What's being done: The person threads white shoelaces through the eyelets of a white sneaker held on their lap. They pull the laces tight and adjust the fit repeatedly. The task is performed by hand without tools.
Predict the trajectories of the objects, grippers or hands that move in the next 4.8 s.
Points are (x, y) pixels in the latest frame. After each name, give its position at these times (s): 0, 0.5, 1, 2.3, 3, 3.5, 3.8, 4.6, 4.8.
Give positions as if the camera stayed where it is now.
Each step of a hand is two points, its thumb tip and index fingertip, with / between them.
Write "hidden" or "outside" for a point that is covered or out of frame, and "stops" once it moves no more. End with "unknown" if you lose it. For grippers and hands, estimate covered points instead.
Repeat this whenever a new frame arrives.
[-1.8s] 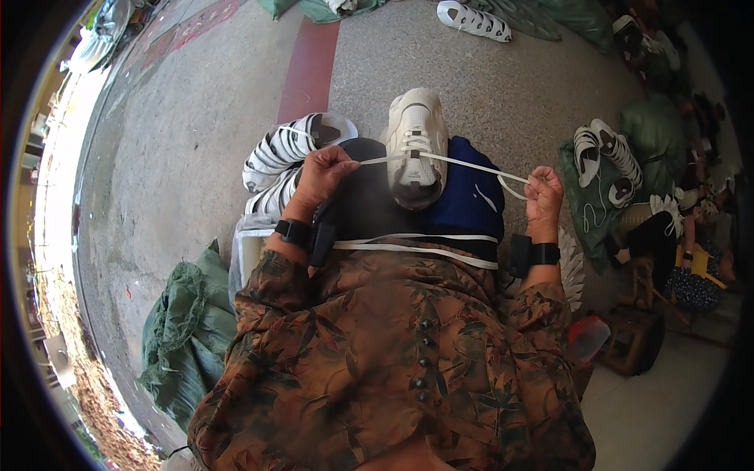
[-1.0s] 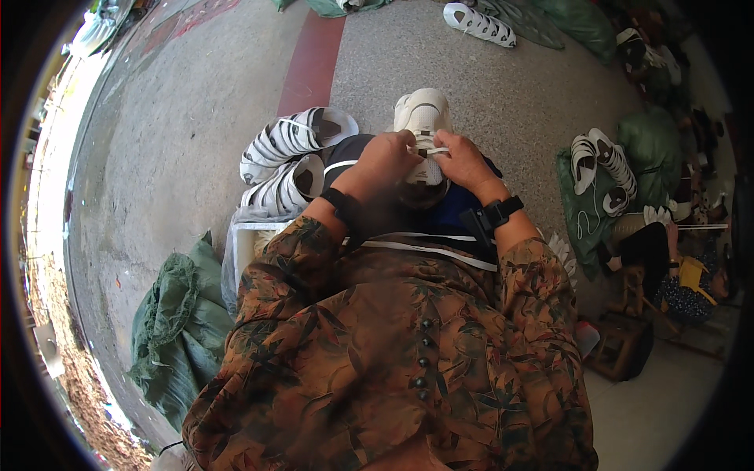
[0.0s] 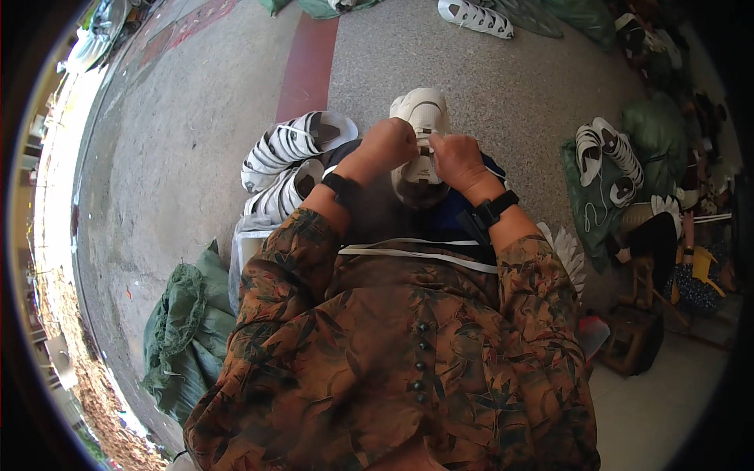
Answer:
left hand: (405, 149)/(404, 148) (401, 161)/(400, 157) (410, 149)/(408, 148) (242, 198)/(242, 200) (395, 174)/(387, 180) (400, 151)/(399, 156) (403, 145)/(404, 148) (405, 151)/(397, 150) (409, 166)/(405, 159)
right hand: (437, 150)/(435, 144) (447, 152)/(443, 145) (431, 152)/(429, 147) (579, 204)/(578, 204) (462, 172)/(469, 173) (443, 153)/(446, 158) (446, 152)/(450, 157) (424, 157)/(425, 158) (418, 158)/(418, 153)

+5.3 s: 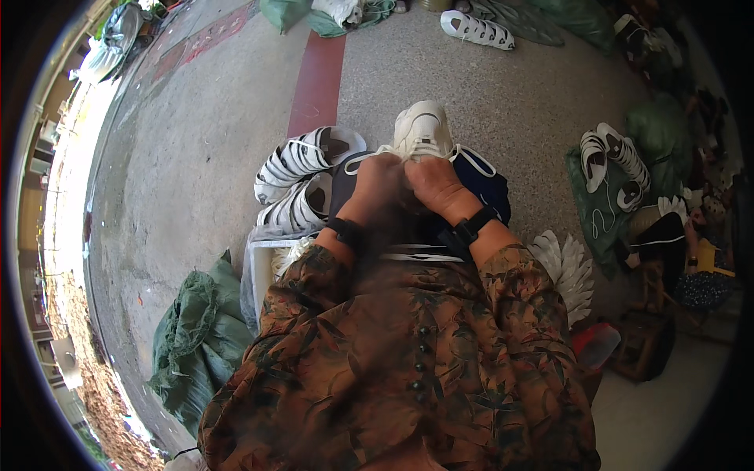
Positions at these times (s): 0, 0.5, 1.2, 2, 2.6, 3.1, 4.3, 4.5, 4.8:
left hand: (400, 164)/(399, 167) (433, 179)/(430, 179) (338, 189)/(336, 191) (375, 179)/(372, 178) (310, 187)/(311, 185) (329, 198)/(325, 207) (433, 176)/(431, 180) (433, 188)/(431, 183) (429, 192)/(425, 188)
right hand: (412, 172)/(415, 172) (464, 163)/(469, 173) (496, 194)/(499, 203) (530, 182)/(531, 188) (527, 212)/(528, 208) (486, 181)/(492, 188) (446, 171)/(453, 173) (447, 177)/(449, 178) (447, 175)/(450, 182)

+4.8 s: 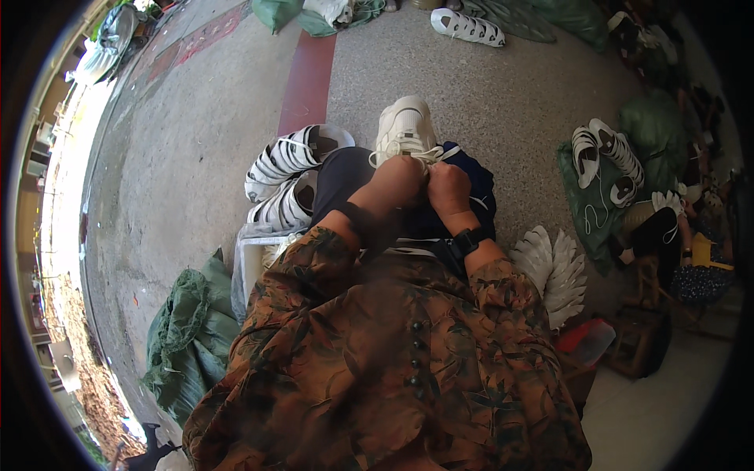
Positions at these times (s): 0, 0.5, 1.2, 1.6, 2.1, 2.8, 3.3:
white sneaker upper: (409, 141) (407, 145) (407, 143) (407, 140) (408, 148) (466, 136) (464, 128)
white shoelace: (416, 151) (403, 151) (407, 149) (409, 147) (413, 156) (491, 121) (492, 114)
left hand: (414, 186)/(410, 182) (356, 150)/(359, 159) (386, 161)/(384, 156) (399, 171)/(393, 167) (386, 167)/(376, 151) (410, 197)/(411, 190) (405, 195)/(408, 191)
right hand: (431, 168)/(434, 176) (400, 173)/(400, 175) (399, 177)/(396, 170) (400, 169)/(398, 164) (414, 211)/(412, 208) (471, 159)/(476, 138) (469, 147)/(472, 126)

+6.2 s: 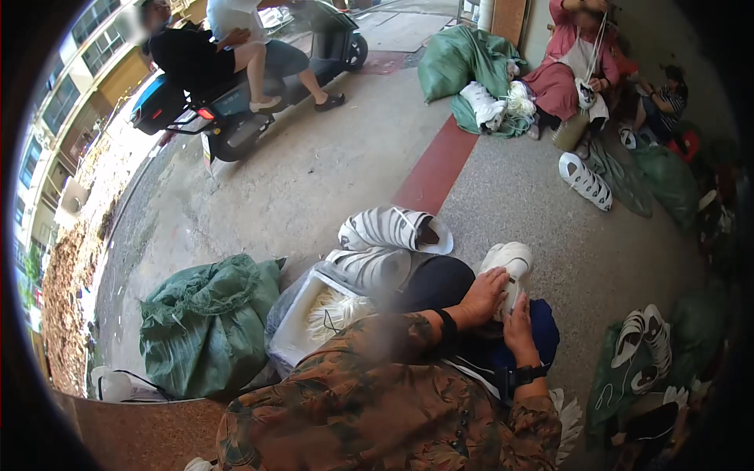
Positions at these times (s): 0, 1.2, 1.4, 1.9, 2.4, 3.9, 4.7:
white shoelace: hidden (457, 355) (461, 355) (489, 344) (476, 284) (487, 305) (499, 281)
left hand: (502, 295)/(508, 274) (483, 306)/(484, 306) (471, 337)/(473, 336) (480, 351)/(477, 353) (410, 242)/(413, 248) (466, 286)/(469, 269) (491, 279)/(489, 277)
right hand: (503, 314)/(523, 292) (473, 370)/(478, 362) (478, 366)/(481, 364) (495, 348)/(497, 352) (542, 333)/(544, 340) (510, 316)/(510, 321) (505, 283)/(511, 282)

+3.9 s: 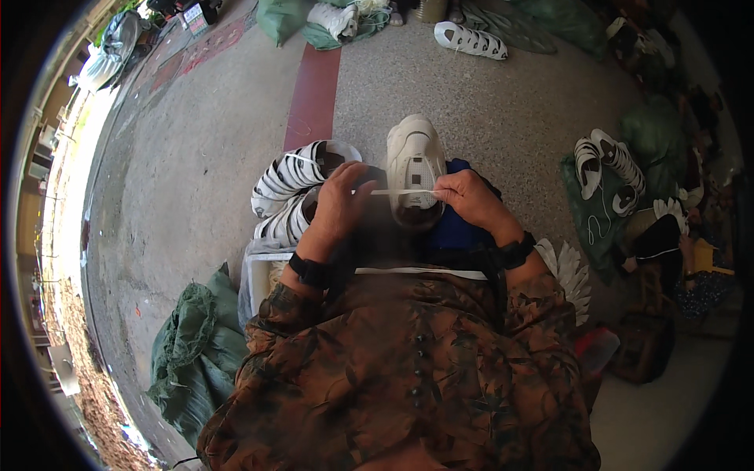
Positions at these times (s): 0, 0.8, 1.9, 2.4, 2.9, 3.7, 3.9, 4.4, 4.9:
white shoelace: (404, 192) (411, 163) (409, 161) (412, 160) (416, 160) (412, 155) (412, 154) (418, 159) (420, 155)
left hand: (372, 185)/(365, 167) (400, 165)/(397, 165) (397, 164)/(395, 166) (404, 160)/(399, 157) (409, 160)/(405, 160) (411, 164)/(408, 161) (410, 163)/(408, 161) (411, 164)/(412, 160) (340, 166)/(338, 162)
right hand: (436, 192)/(440, 197) (418, 163)/(425, 158) (417, 157)/(417, 157) (418, 170)/(431, 161) (420, 165)/(430, 158) (420, 158)/(421, 159) (423, 159)/(424, 159) (428, 158)/(432, 157) (582, 179)/(583, 175)

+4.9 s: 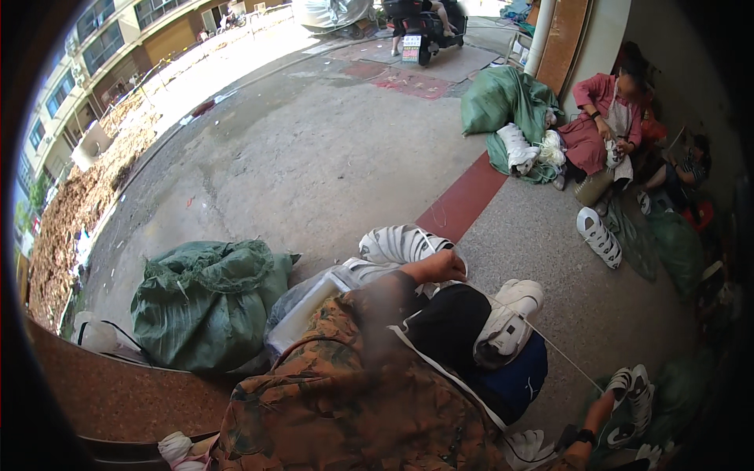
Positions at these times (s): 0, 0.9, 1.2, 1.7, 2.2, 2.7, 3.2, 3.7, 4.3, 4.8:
left hand: (462, 281)/(462, 277) (335, 260)/(335, 260) (315, 265)/(314, 265) (413, 283)/(406, 287) (499, 313)/(497, 312) (495, 313)/(495, 312) (504, 312)/(499, 315) (508, 322)/(506, 321) (510, 329)/(507, 327) (497, 308)/(493, 310)
right hand: (605, 395)/(607, 393) outside (573, 458)/(573, 459) (518, 363)/(522, 367) (526, 319)/(526, 324) (521, 319)/(523, 322) (522, 313)/(522, 319) (517, 321)/(517, 318) (516, 325)/(517, 324) (510, 319)/(513, 317)

